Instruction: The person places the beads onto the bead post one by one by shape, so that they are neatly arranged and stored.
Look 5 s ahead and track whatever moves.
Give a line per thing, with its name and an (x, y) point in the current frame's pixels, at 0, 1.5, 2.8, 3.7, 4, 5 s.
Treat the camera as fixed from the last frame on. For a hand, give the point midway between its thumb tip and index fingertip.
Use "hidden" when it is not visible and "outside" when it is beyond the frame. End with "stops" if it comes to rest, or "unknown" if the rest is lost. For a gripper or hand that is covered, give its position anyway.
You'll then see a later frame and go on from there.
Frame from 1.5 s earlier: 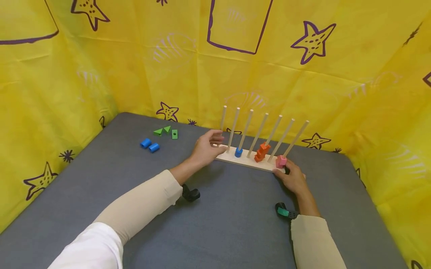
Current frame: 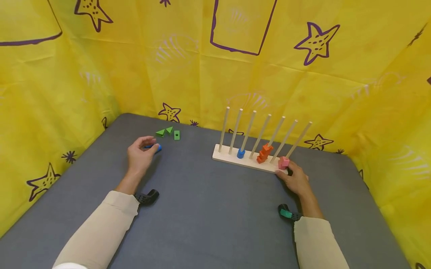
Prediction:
blue cylinder bead: (158, 149) (161, 152) (224, 96) (255, 99) (257, 102) (252, 119)
left hand: (151, 141) (159, 150) (225, 97) (256, 99) (258, 101) (251, 120)

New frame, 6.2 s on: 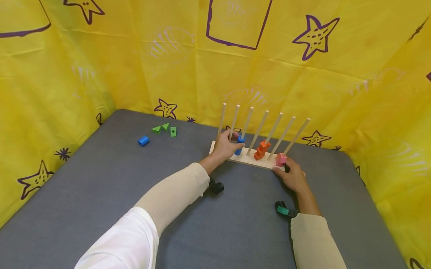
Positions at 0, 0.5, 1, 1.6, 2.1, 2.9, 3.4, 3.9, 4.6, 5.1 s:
blue cylinder bead: (143, 140) (143, 140) (143, 140) (143, 140) (143, 140) (143, 140) (144, 140) (149, 138) (193, 96) (229, 89)
left hand: (239, 141) (237, 143) (226, 145) (204, 141) (162, 132) (135, 136) (138, 139) (145, 129) (195, 96) (231, 88)

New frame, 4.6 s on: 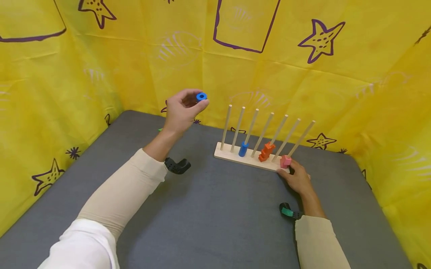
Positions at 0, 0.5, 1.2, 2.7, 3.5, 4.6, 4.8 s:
blue cylinder bead: (201, 97) (236, 91) (255, 99) (249, 132) (246, 140) stops
left hand: (202, 98) (237, 90) (258, 97) (249, 130) (245, 138) (194, 119) (182, 116)

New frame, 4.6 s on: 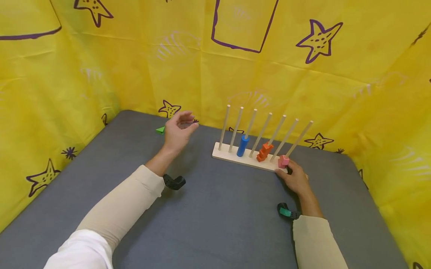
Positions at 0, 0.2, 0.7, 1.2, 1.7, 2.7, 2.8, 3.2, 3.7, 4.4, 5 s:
green triangular bead: (178, 132) (178, 132) (178, 132) (178, 134) (180, 139) (177, 138) (179, 136) (190, 121) (212, 101) (228, 103) (227, 112)
left hand: (192, 119) (180, 116) (175, 125) (176, 130) (176, 136) (176, 136) (179, 134) (190, 120) (212, 100) (228, 103) (228, 111)

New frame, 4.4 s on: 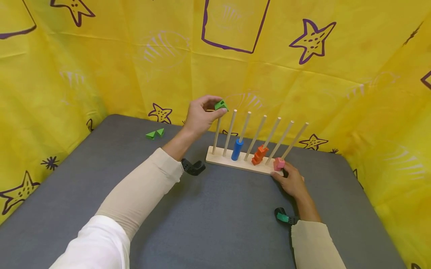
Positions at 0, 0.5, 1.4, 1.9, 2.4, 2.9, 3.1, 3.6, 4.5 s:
green triangular bead: (221, 105) (221, 115) (216, 138) (215, 148) (214, 151) stops
left hand: (222, 105) (221, 114) (215, 138) (213, 147) (211, 151) (205, 151) (198, 150) (168, 136) (147, 132)

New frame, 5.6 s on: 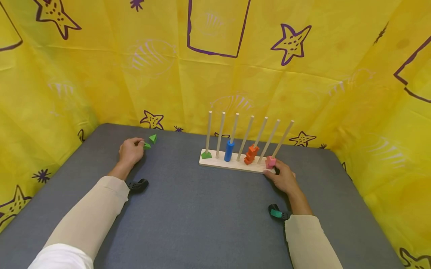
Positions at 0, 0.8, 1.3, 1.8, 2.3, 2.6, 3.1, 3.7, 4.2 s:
green triangular bead: (146, 146) (158, 124) (186, 111) (206, 103) (210, 109) (210, 112) (209, 123) (208, 138) (207, 147)
left hand: (139, 141) (156, 122) (184, 109) (204, 101) (209, 108) (210, 111) (209, 122) (206, 137) (205, 146)

